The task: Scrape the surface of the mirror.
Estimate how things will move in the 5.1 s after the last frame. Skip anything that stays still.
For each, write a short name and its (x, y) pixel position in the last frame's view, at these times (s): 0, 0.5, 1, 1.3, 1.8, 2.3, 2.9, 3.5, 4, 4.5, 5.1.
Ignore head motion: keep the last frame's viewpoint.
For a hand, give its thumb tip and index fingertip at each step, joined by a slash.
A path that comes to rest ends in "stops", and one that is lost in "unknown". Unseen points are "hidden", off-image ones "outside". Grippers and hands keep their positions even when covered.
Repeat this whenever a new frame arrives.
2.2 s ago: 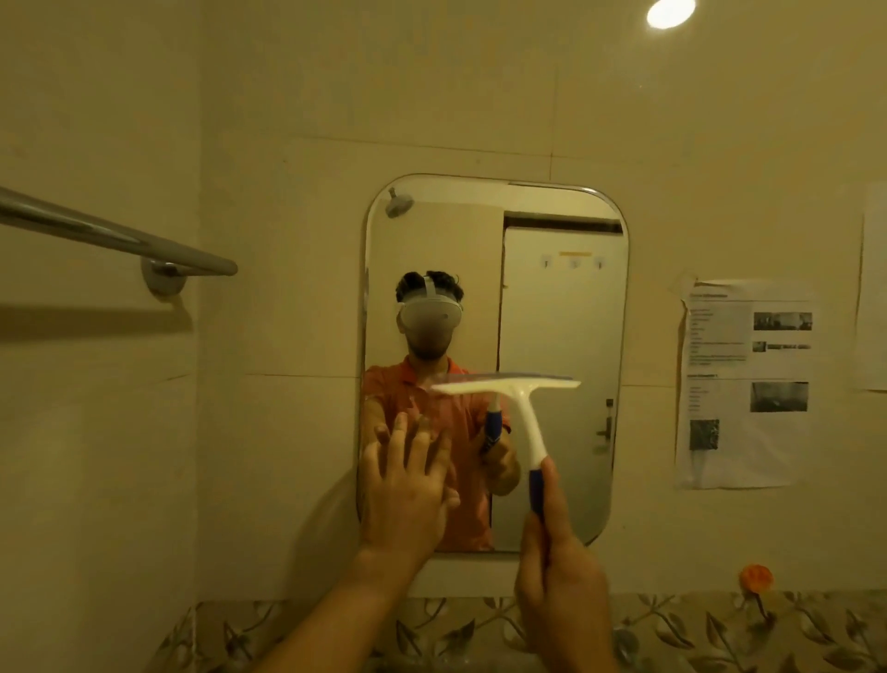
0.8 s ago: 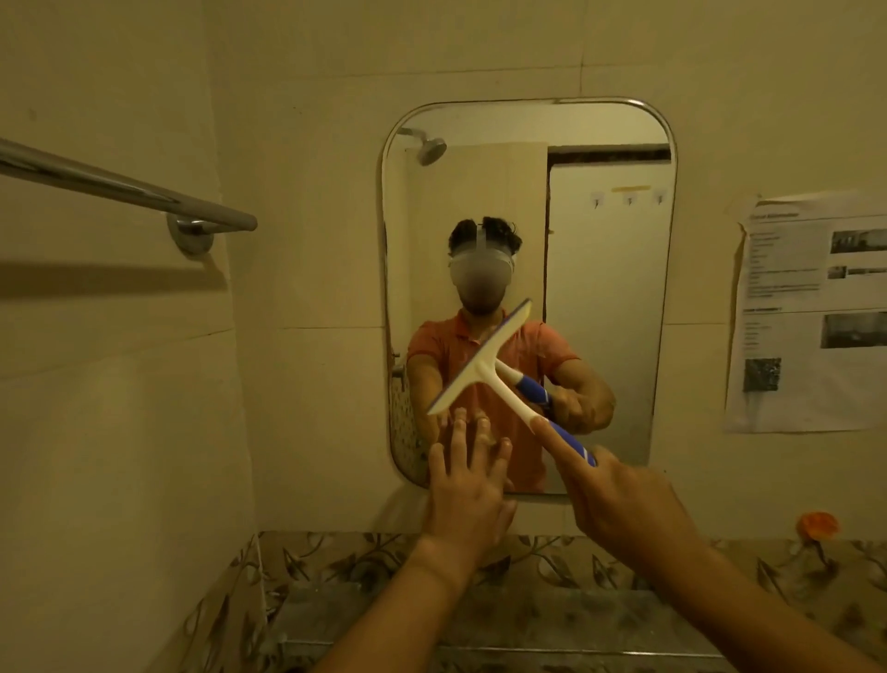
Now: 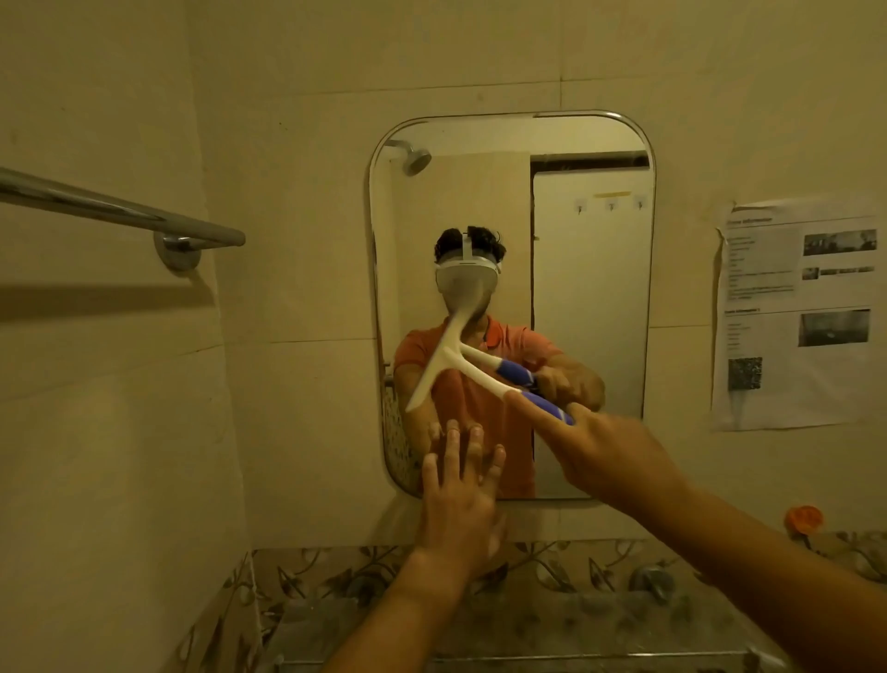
white squeegee with blue grip: (480, 377) (569, 278) (542, 269) (536, 374) (545, 421) (608, 370) (602, 361) (608, 390) (643, 297) (574, 447) (610, 404)
left hand: (506, 533)/(491, 456) (505, 532)/(489, 459) (502, 530)/(491, 452) (506, 530)/(494, 453) (490, 303)/(472, 250) (501, 296)/(482, 219) (499, 293)/(481, 218) (498, 295)/(478, 220) stops
right hand: (554, 460)/(519, 379) (587, 369)/(609, 308) (533, 355)/(567, 296) (509, 477)/(553, 417) (522, 515)/(562, 461) (577, 454)/(624, 400) (557, 413)/(608, 374) (566, 432)/(617, 398) (599, 338)/(660, 313) (521, 488)/(575, 466) (562, 434)/(622, 414)

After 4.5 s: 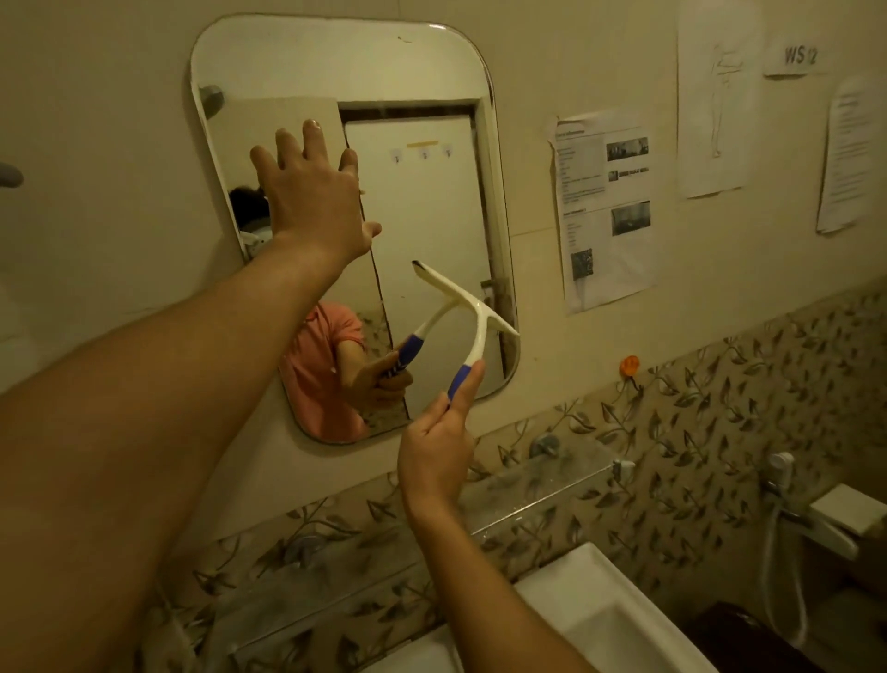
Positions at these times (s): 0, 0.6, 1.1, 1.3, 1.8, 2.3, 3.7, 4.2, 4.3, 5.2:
white squeegee with blue grip: (478, 344) (501, 298) (439, 370) (524, 278) (500, 318) (466, 388) (433, 331) (393, 354) (408, 374) (330, 358)
left hand: (377, 223)/(339, 142) (375, 222)/(338, 143) (378, 221)/(342, 142) (376, 221)/(340, 142) (376, 221)/(338, 144) (376, 220)/(341, 142) (321, 192)/(336, 139) (319, 196)/(329, 142) (322, 203)/(332, 143) (350, 223)/(333, 140)
right hand: (441, 394)/(483, 359) (467, 334)/(512, 305) (401, 424)/(447, 388) (487, 326)/(533, 293) (462, 360)/(505, 330) (430, 439)/(473, 404) (428, 421)/(451, 359) (418, 456)/(417, 382) (436, 482)/(431, 405) (389, 423)/(370, 366)

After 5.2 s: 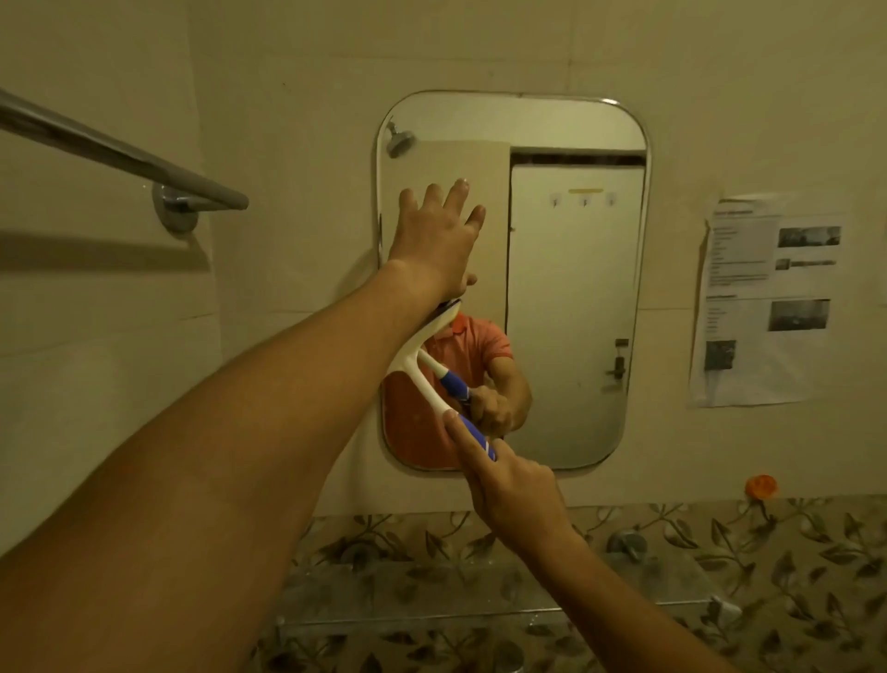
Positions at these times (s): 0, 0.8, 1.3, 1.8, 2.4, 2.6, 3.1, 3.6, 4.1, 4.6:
white squeegee with blue grip: (425, 390) (471, 446) (425, 404) (490, 455) (442, 444) (447, 440) (539, 454) (651, 312) (595, 268) (549, 436)
left hand: (474, 271)/(478, 197) (471, 275)/(477, 199) (472, 275)/(477, 198) (470, 275)/(477, 200) (474, 276)/(478, 199) (473, 276)/(476, 199) (474, 275)/(478, 197) (470, 275)/(479, 200) (451, 257)/(475, 195) (463, 266)/(474, 200)
right hand: (463, 467)/(459, 408) (513, 551)/(505, 464) (488, 455)/(466, 403) (561, 546)/(529, 463) (522, 490)/(479, 440) (530, 476)/(484, 435) (619, 506)/(582, 454) (637, 378)/(674, 329) (574, 320)/(618, 273) (508, 502)/(552, 463)

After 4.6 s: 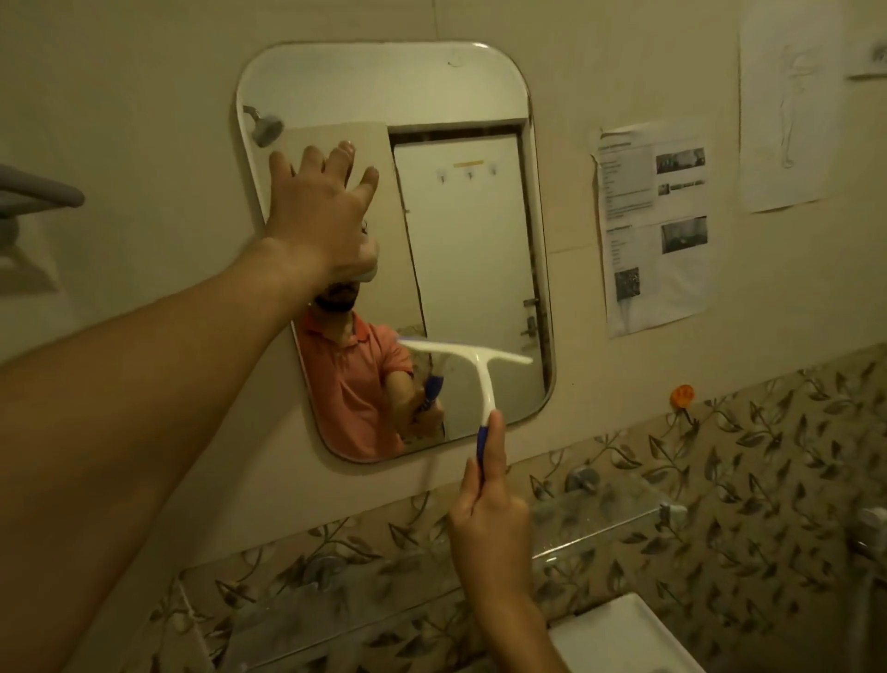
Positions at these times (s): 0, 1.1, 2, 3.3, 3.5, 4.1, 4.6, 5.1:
white squeegee with blue grip: (488, 391) (497, 88) (506, 375) (510, 443) (494, 460) (560, 391) (531, 403) (499, 418)
left hand: (366, 236)/(363, 164) (398, 247)/(370, 156) (399, 272)/(370, 160) stops
right hand: (461, 467)/(495, 416) (497, 154)/(522, 81) (495, 457)/(525, 400) (470, 496)/(514, 460) (448, 515)/(496, 480) (534, 420)/(574, 400) unknown

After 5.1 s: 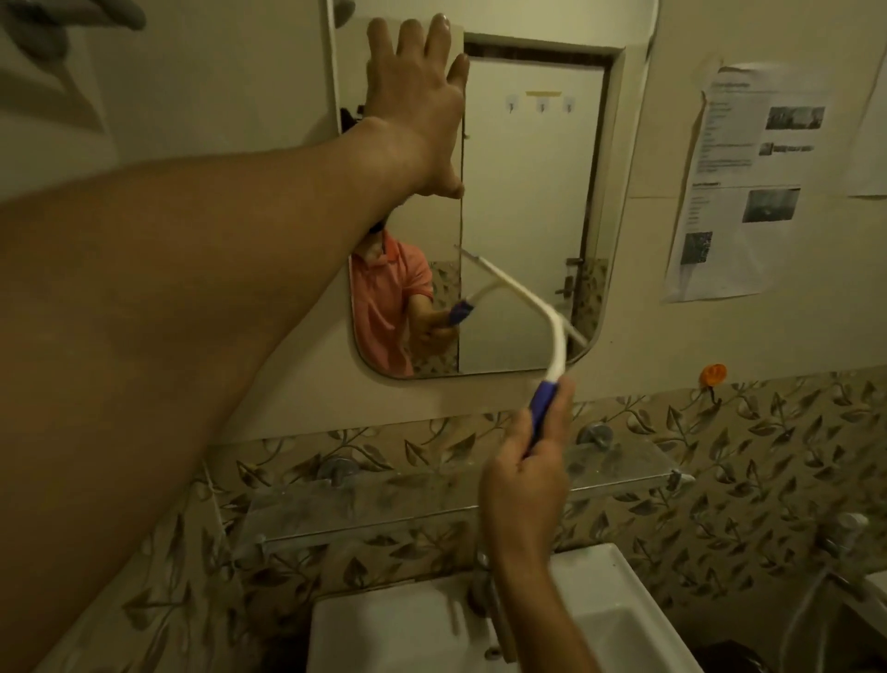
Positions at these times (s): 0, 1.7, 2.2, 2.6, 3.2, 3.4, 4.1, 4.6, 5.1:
white squeegee with blue grip: (557, 354) hidden hidden hidden (518, 486) (515, 489) (581, 221) (582, 165) (567, 297)

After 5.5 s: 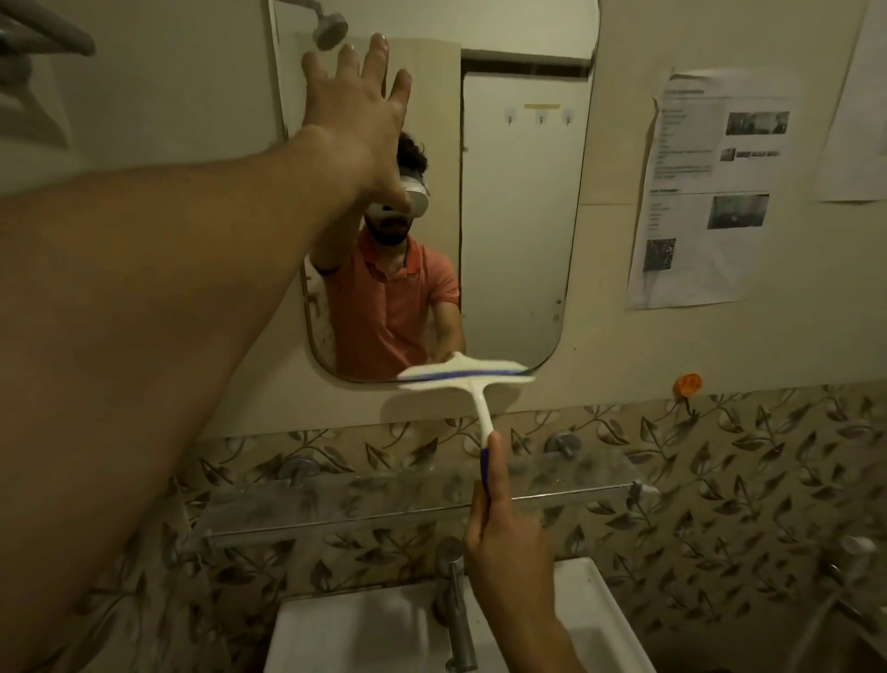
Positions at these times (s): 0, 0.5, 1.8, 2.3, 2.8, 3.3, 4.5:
white squeegee with blue grip: (484, 413) (577, 282) (547, 317) (537, 430) (523, 99) (451, 17) (418, 314)
left hand: (418, 205)/(402, 58) (410, 207)/(404, 56) (410, 209)/(404, 58) (409, 210)/(403, 59) (382, 156)/(391, 37) (327, 33)/outside (388, 124)/outside
right hand: (472, 494)/(505, 438) (552, 363)/(587, 295) (540, 381)/(570, 318) (530, 481)/(556, 425) (507, 170)/(546, 92) (442, 79)/outside (411, 395)/(446, 324)

